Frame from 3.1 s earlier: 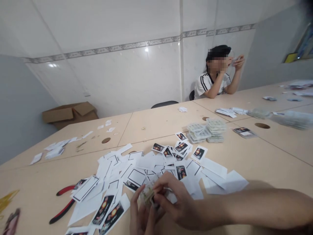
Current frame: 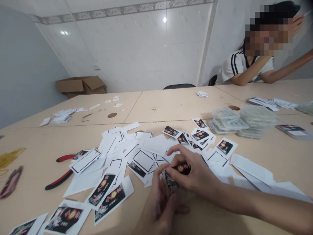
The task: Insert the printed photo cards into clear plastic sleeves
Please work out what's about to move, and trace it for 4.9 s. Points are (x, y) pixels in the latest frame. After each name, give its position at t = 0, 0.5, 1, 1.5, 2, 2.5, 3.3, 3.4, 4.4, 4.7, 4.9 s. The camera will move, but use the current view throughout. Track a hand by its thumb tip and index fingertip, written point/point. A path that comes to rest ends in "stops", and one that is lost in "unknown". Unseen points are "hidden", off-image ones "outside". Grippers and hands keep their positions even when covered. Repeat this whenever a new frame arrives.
clear plastic sleeve: (175, 184) (175, 185) (175, 187) (175, 187) (174, 188) (174, 187) (173, 187) (173, 187) (172, 188) stops
right hand: (171, 170)/(167, 159) (171, 171)/(168, 157) (172, 174)/(169, 158) (172, 174)/(169, 159) (171, 174)/(168, 159) (172, 172)/(168, 158) (172, 172)/(168, 158) (172, 172)/(168, 157) (171, 175)/(168, 160) (171, 178)/(167, 162) (171, 179)/(168, 163)

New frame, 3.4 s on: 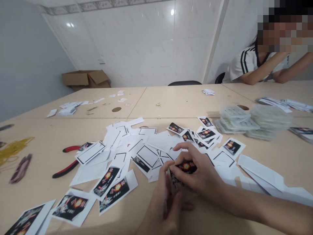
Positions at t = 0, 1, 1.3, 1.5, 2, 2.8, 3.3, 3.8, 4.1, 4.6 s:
black printed photo card: (184, 169) (183, 170) (183, 171) (183, 171) (183, 172) (187, 176) (186, 177) (177, 172) (178, 180) (176, 188)
clear plastic sleeve: (178, 183) (176, 184) (175, 184) (175, 184) (175, 184) (177, 184) (177, 187) (170, 180) (170, 185) (172, 191)
left hand: (186, 190)/(176, 162) (186, 191)/(175, 161) (186, 190)/(174, 161) (185, 189)/(174, 161) (186, 190)/(173, 162) (186, 195)/(175, 167) (180, 193)/(177, 168) (185, 193)/(174, 167) (175, 193)/(174, 172) (165, 190)/(170, 178)
right hand: (176, 168)/(173, 153) (176, 171)/(173, 156) (175, 174)/(172, 158) (176, 175)/(172, 159) (177, 175)/(174, 160) (178, 173)/(178, 163) (177, 175)/(177, 168) (172, 170)/(171, 158) (173, 176)/(172, 163) (170, 185)/(167, 173)

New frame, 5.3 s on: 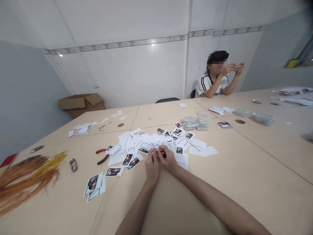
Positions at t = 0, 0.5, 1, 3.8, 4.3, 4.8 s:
black printed photo card: (161, 153) (160, 157) (160, 157) (152, 162) (156, 161) (163, 160)
clear plastic sleeve: (159, 156) (158, 159) (158, 159) (158, 161) (161, 161) (167, 162)
left hand: (156, 152)/(157, 150) (154, 157)/(155, 153) (153, 157)/(154, 153) (148, 156)/(152, 158) (151, 157)/(156, 157) (159, 157)/(161, 156)
right hand: (160, 152)/(158, 149) (158, 157)/(156, 155) (158, 156)/(158, 153) unknown

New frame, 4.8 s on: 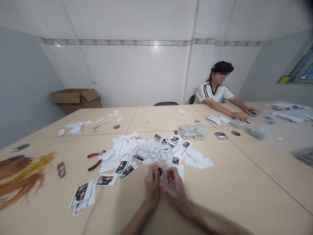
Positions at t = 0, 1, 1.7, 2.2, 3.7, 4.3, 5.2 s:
black printed photo card: (160, 172) (165, 172) stops
right hand: (162, 183)/(167, 176) (170, 170)/(169, 175) (170, 168)/(169, 173) (171, 167)/(168, 171) (171, 166)/(173, 164) stops

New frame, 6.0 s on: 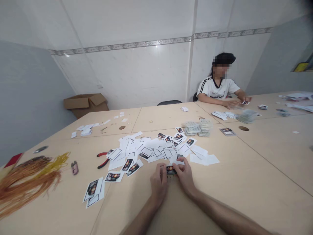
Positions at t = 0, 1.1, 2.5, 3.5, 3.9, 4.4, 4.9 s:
left hand: (165, 168)/(166, 166) (162, 166)/(163, 166) (173, 170)/(165, 160) (173, 172)/(166, 160) (173, 172)/(167, 161) stops
right hand: (174, 164)/(178, 162) (174, 164)/(176, 164) (174, 162)/(171, 155) stops

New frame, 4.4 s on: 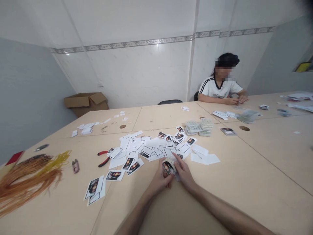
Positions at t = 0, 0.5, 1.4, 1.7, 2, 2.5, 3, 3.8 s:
left hand: (174, 174)/(168, 161) (173, 172)/(168, 162) (168, 165)/(169, 163) (172, 170)/(169, 161) (172, 171)/(171, 164) (170, 170)/(172, 163) (169, 169)/(172, 164) (168, 168)/(173, 171)

